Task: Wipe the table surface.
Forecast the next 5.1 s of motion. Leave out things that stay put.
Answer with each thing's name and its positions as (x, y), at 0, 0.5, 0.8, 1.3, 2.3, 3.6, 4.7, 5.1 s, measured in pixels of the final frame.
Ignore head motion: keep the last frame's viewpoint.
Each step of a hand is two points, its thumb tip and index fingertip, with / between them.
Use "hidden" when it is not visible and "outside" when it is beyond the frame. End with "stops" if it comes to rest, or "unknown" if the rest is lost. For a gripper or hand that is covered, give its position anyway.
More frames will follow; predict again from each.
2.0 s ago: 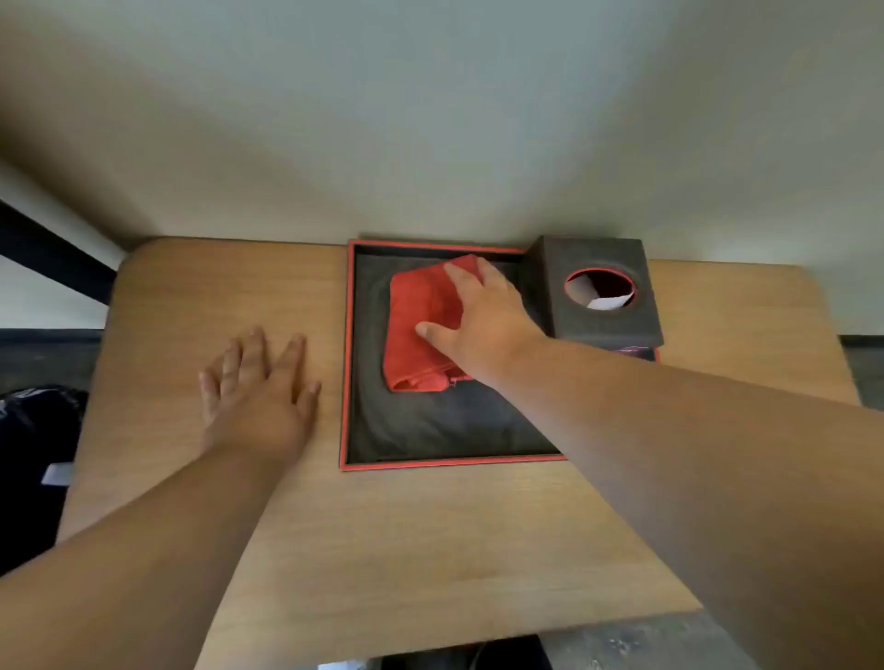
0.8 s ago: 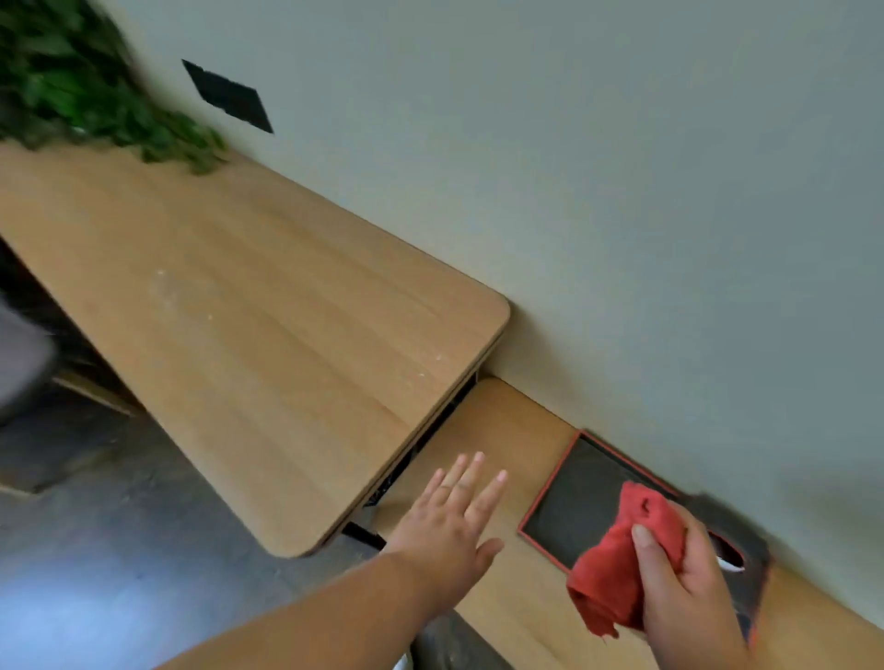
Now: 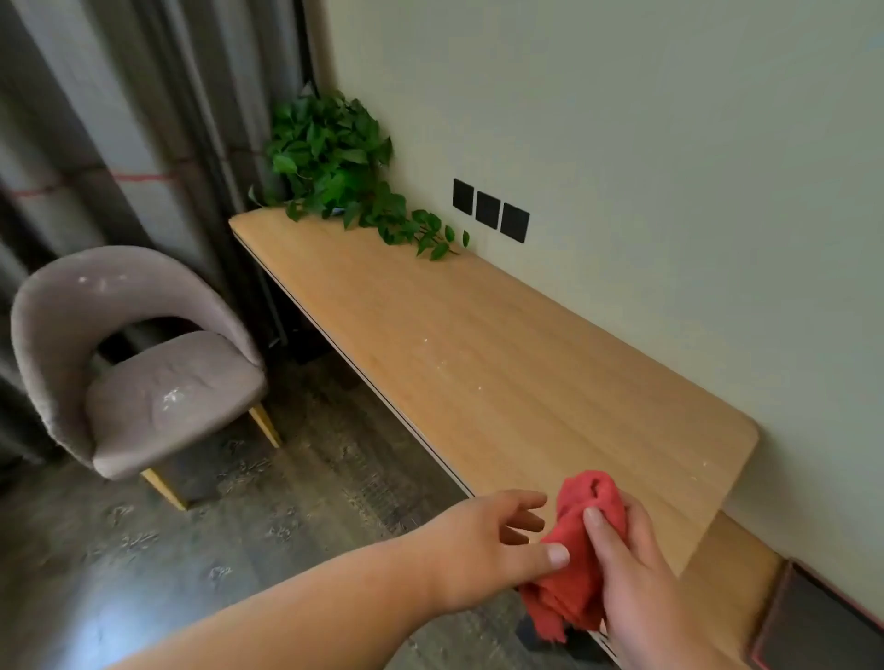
red rag: (575, 555) (435, 377) (423, 363) (408, 375) (415, 388) (431, 340) (377, 363) (402, 335)
left hand: (564, 551)/(552, 497) (417, 370)/(447, 354) (408, 344)/(414, 342) (402, 356)/(411, 353) (377, 323)/(378, 307) (385, 323)/(395, 308) stops
right hand: (583, 513)/(583, 489) (445, 372)/(460, 345) (439, 343)/(439, 343) (423, 371)/(434, 371) (396, 377)/(437, 380) (406, 331)/(443, 324) (354, 366)/(355, 361) (411, 335)/(416, 314)

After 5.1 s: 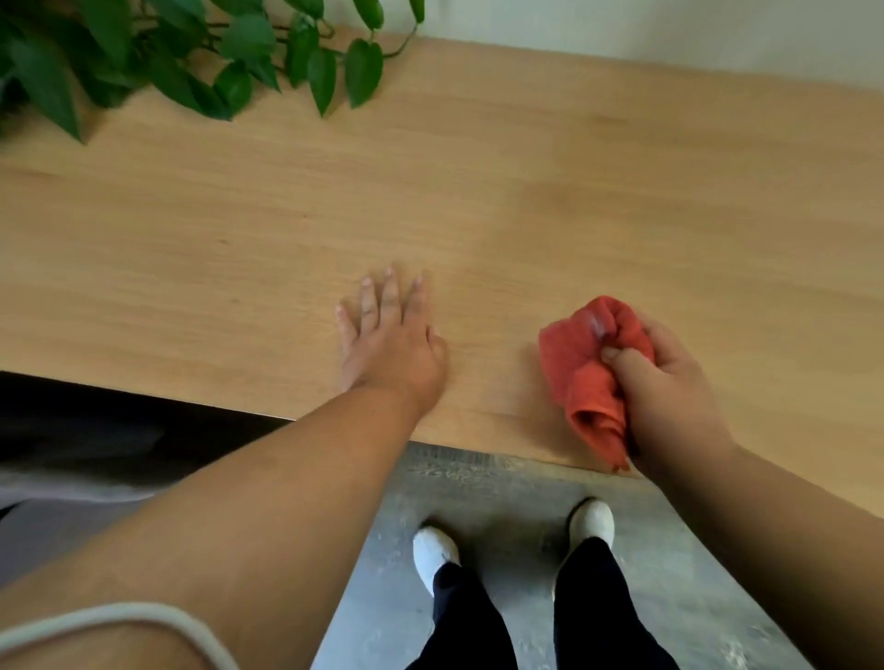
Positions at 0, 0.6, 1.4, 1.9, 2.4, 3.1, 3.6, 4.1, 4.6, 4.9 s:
red rag: (594, 370) (596, 403) (538, 310) (788, 309) (628, 277) (299, 283) (311, 330) (439, 341) (544, 362) (678, 392)
left hand: (430, 324)/(413, 272) (429, 325)/(415, 274) (442, 323)/(421, 278) (439, 321)/(417, 278) (442, 320)/(417, 271) (235, 328)/(198, 286) (309, 315)/(299, 265) (450, 361)/(424, 277) (562, 393)/(544, 299) (710, 431)/(674, 327)
right hand: (605, 352)/(601, 306) (535, 430)/(553, 359) (493, 304)/(507, 258) (754, 279)/(794, 252) (579, 255)/(612, 217) (240, 295)/(250, 248) (266, 375)/(249, 284) (432, 395)/(455, 287) (536, 427)/(565, 305) (652, 464)/(688, 333)

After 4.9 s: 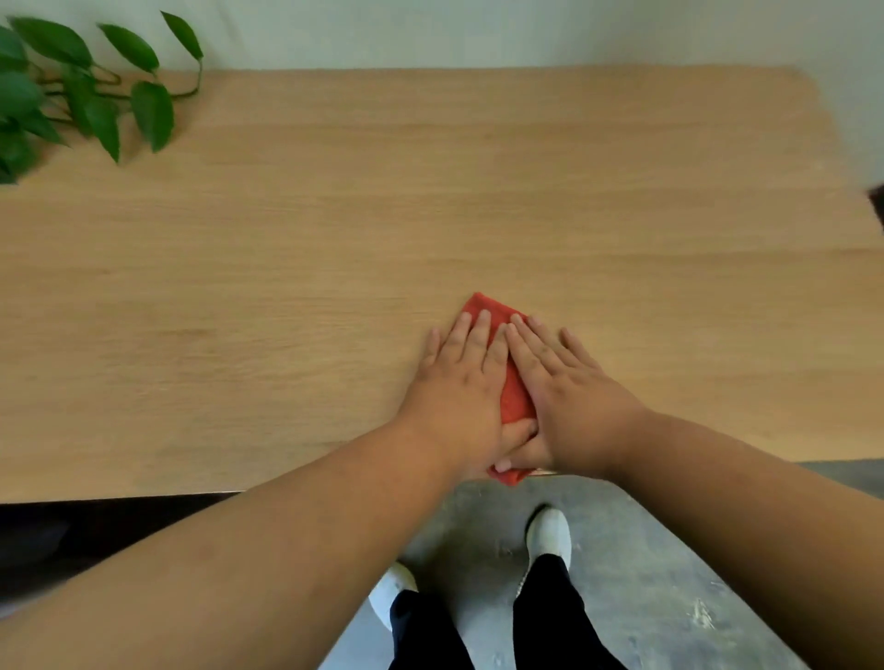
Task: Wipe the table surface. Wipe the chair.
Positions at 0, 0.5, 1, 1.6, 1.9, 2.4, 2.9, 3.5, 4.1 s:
red rag: (508, 383) (486, 366) (225, 414) (282, 430) (439, 409) (454, 420) (211, 584) outside outside
left hand: (541, 415)/(500, 318) (513, 396)/(479, 303) (257, 437)/(211, 352) (321, 474)/(266, 378) (466, 453)/(430, 352) (421, 379)/(407, 395) (172, 591)/(116, 558) outside outside
right hand: (490, 461)/(509, 322) (464, 442)/(488, 306) (200, 495)/(217, 350) (283, 508)/(281, 382) (424, 493)/(440, 357) (433, 385)/(457, 320) (174, 555)/(177, 511) outside outside

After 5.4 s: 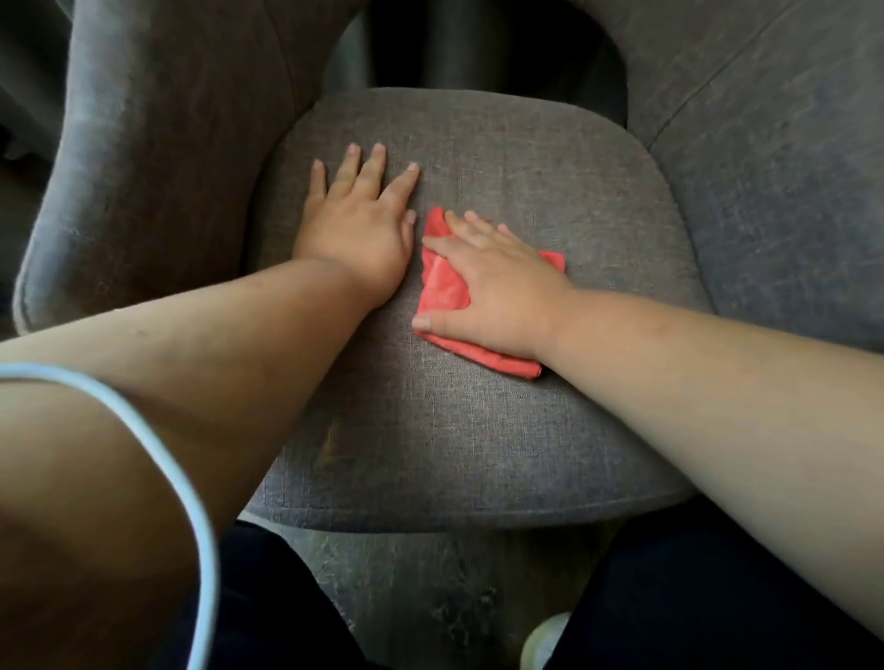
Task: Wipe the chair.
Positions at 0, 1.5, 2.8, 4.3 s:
red rag: (477, 294) (486, 210) (456, 475) (460, 437)
left hand: (409, 208)/(408, 162) (414, 212)/(407, 163) (409, 205)/(407, 158) (384, 192)/(389, 161)
right hand: (412, 321)/(427, 236) (430, 226)/(448, 140) (477, 525)/(400, 427) (428, 505)/(395, 382)

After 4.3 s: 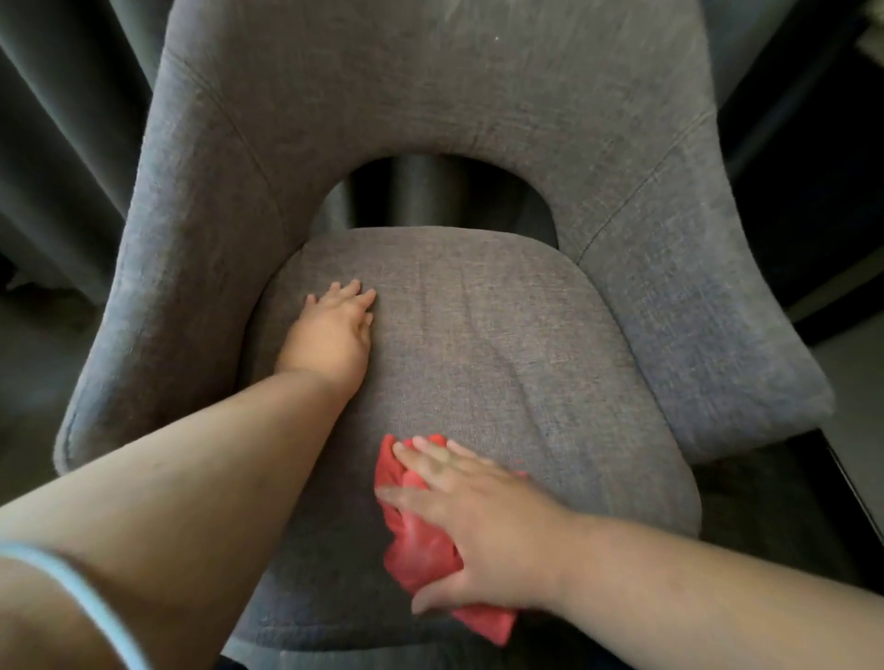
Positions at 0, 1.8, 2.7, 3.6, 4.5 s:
red rag: (439, 532) (506, 308) (531, 29) outside outside
left hand: (363, 311)/(367, 285) (373, 311)/(387, 288) outside outside outside
right hand: (412, 606)/(376, 481) (492, 321)/(508, 291) outside outside (352, 22)/outside

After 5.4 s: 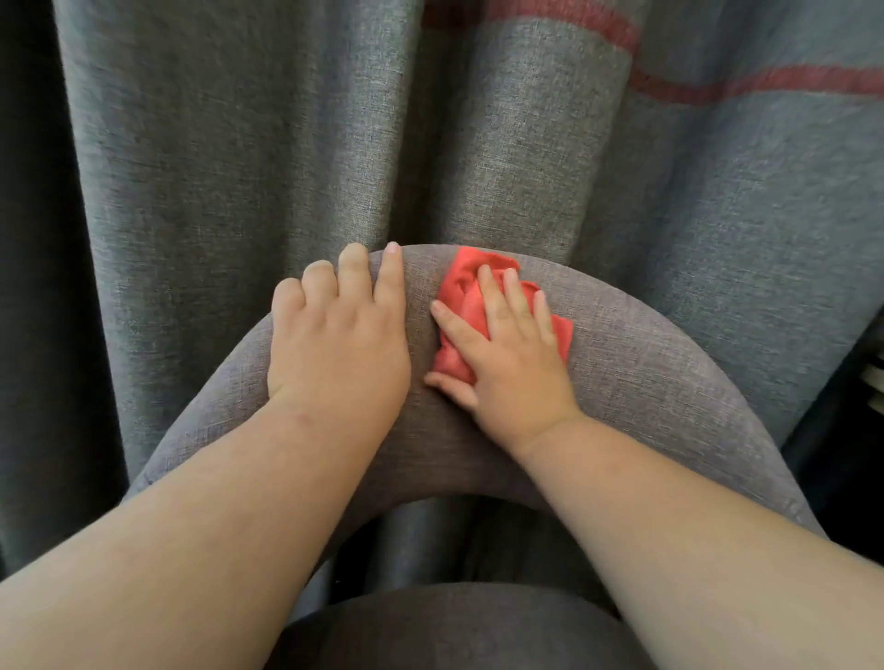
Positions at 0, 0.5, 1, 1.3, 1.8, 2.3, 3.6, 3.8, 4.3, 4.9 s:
red rag: (495, 321) (525, 321) (563, 339) (496, 317) (568, 343) (516, 353) (468, 317) (467, 310) (484, 372) (568, 429)
left hand: (382, 314)/(382, 236) (378, 306)/(382, 234) (431, 365)/(393, 235) (423, 380)/(400, 238) (426, 377)/(403, 235) (429, 380)/(401, 240) (407, 351)/(398, 238) (416, 370)/(399, 238) (421, 374)/(397, 239) (593, 423)/(589, 411)
right hand: (432, 374)/(442, 301) (443, 334)/(486, 274) (495, 386)/(521, 310) (419, 344)/(461, 274) (501, 371)/(539, 300) (466, 409)/(488, 310) (413, 325)/(471, 251) (423, 341)/(457, 252) (427, 384)/(475, 312) (657, 361)/(572, 362)

